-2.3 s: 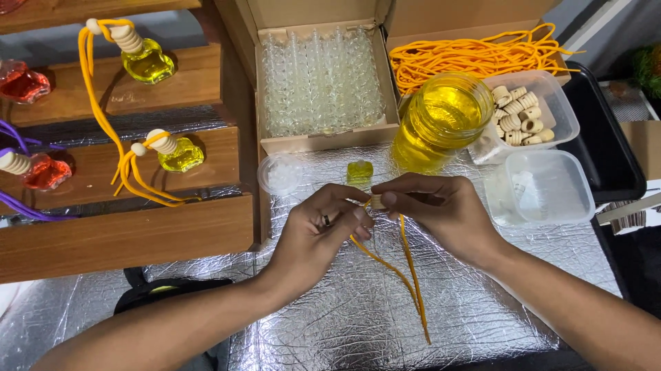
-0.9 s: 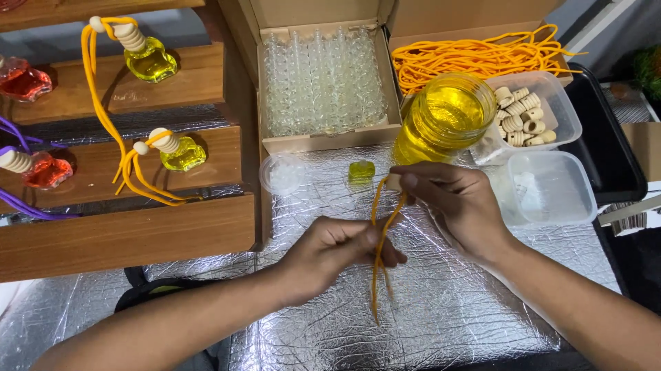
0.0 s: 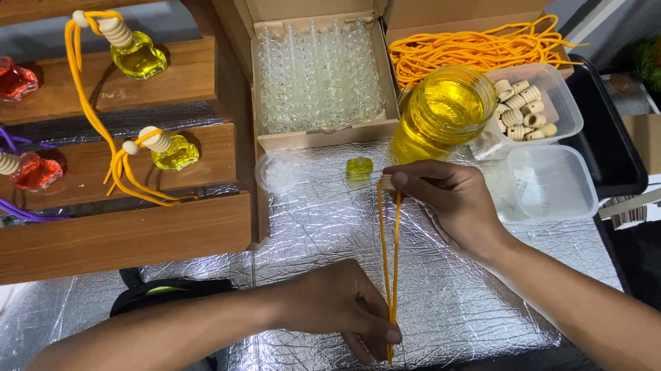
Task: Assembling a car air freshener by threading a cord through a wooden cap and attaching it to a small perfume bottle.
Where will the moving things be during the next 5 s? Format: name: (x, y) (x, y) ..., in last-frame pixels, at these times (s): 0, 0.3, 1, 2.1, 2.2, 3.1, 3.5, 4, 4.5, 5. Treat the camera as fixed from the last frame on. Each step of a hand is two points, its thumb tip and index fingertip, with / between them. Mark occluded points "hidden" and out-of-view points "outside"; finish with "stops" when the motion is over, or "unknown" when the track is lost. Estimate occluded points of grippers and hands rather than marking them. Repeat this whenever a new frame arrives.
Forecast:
ribbed wooden cap: (388, 182) (389, 183) (400, 187) (386, 182) (385, 182) (374, 199) (377, 194) stops
orange cord: (396, 253) (396, 253) (414, 234) (418, 239) (416, 239) (410, 240) stops
small yellow perfume bottle: (359, 169) (359, 169) (359, 169) (367, 183) (377, 215) (370, 211) (371, 205) stops
left hand: (401, 339)/(396, 348) (400, 340)/(394, 350) (384, 236)/(385, 272) (365, 210)/(368, 195) (385, 239)/(379, 228) (379, 224)/(382, 208) (361, 204)/(378, 190) (371, 216)/(373, 191) (381, 229)/(367, 195) (357, 205)/(364, 201)
right hand: (397, 182)/(387, 170) (397, 181)/(388, 170) (412, 187)/(401, 175) (393, 186)/(391, 170) (392, 189)/(390, 174) (383, 198)/(375, 185) (389, 193)/(381, 182) (389, 196)/(383, 185) (389, 204)/(383, 187) (393, 200)/(385, 182)

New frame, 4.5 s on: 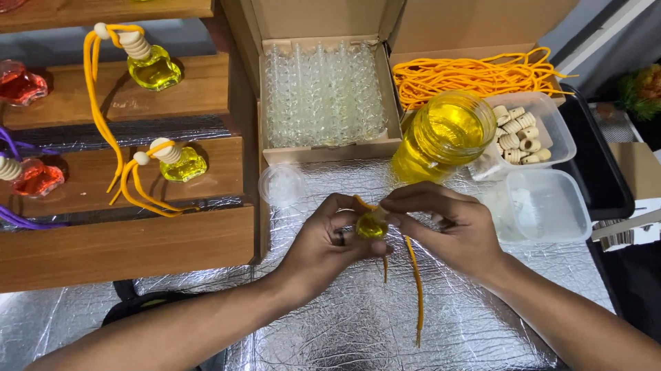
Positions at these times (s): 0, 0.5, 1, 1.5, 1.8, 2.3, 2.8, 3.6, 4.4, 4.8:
left hand: (385, 247)/(370, 212) (362, 222)/(369, 218) (364, 225)/(387, 224) (382, 250)/(387, 219) (390, 264)/(376, 219) (376, 240)/(385, 211) (365, 225)/(367, 225) (375, 241)/(373, 209) (370, 233)/(369, 226) (389, 258)/(375, 235)
right hand: (393, 222)/(388, 205) (398, 218)/(390, 201) (401, 231)/(394, 208) (399, 233)/(405, 214) (393, 234)/(394, 215) (398, 221)/(399, 205) (395, 221)/(393, 206) (396, 221)/(396, 206) (396, 222)/(396, 208) (392, 236)/(387, 220)

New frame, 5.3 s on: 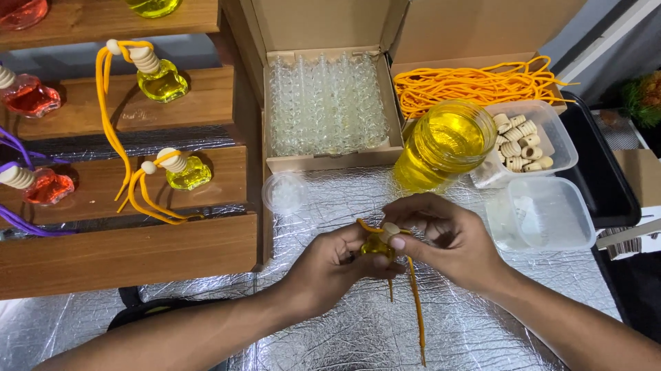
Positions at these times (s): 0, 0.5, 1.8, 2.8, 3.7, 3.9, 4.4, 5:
ribbed wooden cap: (389, 232) (390, 238) (390, 244) (411, 216) (399, 205) (398, 205) (393, 213) (390, 213)
orange cord: (411, 274) (414, 278) (411, 285) (419, 262) (425, 267) (426, 267) (427, 263) (421, 266)
small yellow perfume bottle: (376, 247) (377, 252) (376, 255) (393, 227) (389, 211) (388, 212) (380, 223) (376, 220)
left hand: (388, 258)/(399, 238) (390, 265)/(396, 254) (392, 272)/(391, 262) (383, 255)/(356, 176) (371, 262)/(378, 255) (382, 299)/(414, 294) (382, 300)/(419, 292) (389, 292)/(409, 273)
right hand: (394, 241)/(390, 213) (392, 244)/(388, 239) (392, 251)/(377, 238) (412, 221)/(400, 207) (405, 215)/(393, 194) (401, 216)/(392, 196) (399, 223)/(387, 203) (396, 222)/(387, 203)

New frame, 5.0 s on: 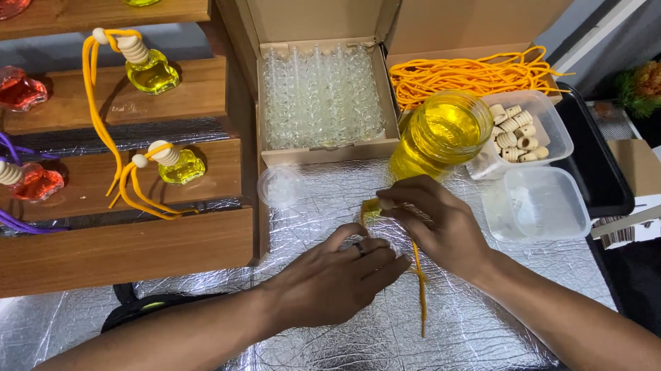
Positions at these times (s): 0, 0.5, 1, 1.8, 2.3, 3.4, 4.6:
orange cord: (416, 256) (414, 252) (410, 244) (395, 217) (387, 226) (375, 236) (378, 226)
left hand: (384, 283)/(405, 263) (386, 300)/(385, 302) (391, 286)/(399, 278) (371, 234)/(371, 225) (372, 234)/(375, 220) (375, 242)/(380, 236) (378, 239)/(379, 241)
right hand: (392, 212)/(382, 193) (391, 212)/(377, 184) (397, 213)/(392, 178) (405, 289)/(404, 292) (389, 228)/(385, 227) (391, 233)/(383, 222) (387, 233)/(383, 226)

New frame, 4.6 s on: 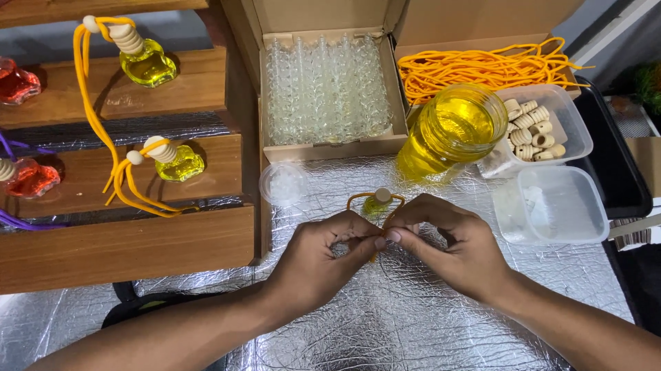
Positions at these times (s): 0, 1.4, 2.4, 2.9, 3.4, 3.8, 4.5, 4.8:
orange cord: (384, 229) (398, 221) (399, 218) (394, 219) (394, 218) (394, 214) (384, 231) (382, 229)
small round wooden bead: hidden hidden hidden hidden (530, 116) (415, 212) (390, 232) (394, 229)
right hand: (393, 236)/(389, 228) (457, 210)/(461, 198) (518, 156)/(506, 167) (513, 154)/(526, 159) (536, 129)/(534, 116) (417, 232)/(415, 208) (396, 241)/(395, 227) (399, 237)/(396, 222)

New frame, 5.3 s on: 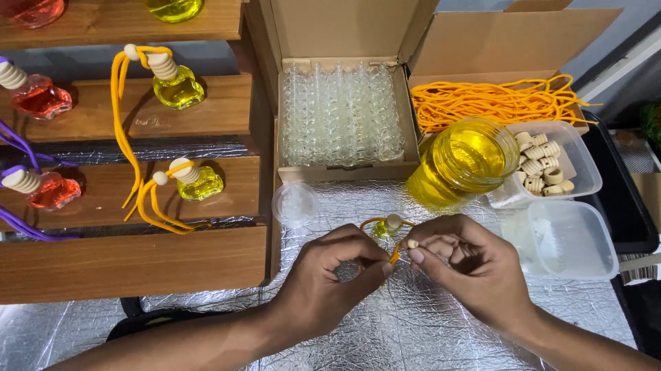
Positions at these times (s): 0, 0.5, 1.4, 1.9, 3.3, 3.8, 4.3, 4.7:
ribbed wooden cap: (393, 223) (393, 223) (393, 223) (393, 223) (393, 223) (393, 223) (398, 231) (391, 246)
orange cord: (396, 254) (396, 260) (401, 243) (403, 244) (429, 245) (429, 248) (460, 235) (468, 232)
small yellow perfume bottle: (384, 230) (384, 230) (384, 230) (384, 230) (384, 230) (384, 230) (388, 238) (386, 254)
small round wooden bead: (412, 244) (407, 250) (398, 261) (400, 258) hidden hidden (411, 240) (413, 250)
left hand: (391, 266)/(389, 273) (390, 272)/(392, 277) (394, 270)/(397, 263) (394, 263)/(394, 257) (395, 258)/(397, 242) (398, 254)/(403, 241) (396, 266)/(406, 212) (402, 272)/(396, 240)
right hand: (416, 259)/(416, 239) (413, 269)/(397, 257) (410, 263)/(400, 253) (409, 263)/(403, 250) (501, 237)/(474, 209) (413, 259)/(412, 248) (441, 240)/(436, 232) (450, 233)/(443, 232)

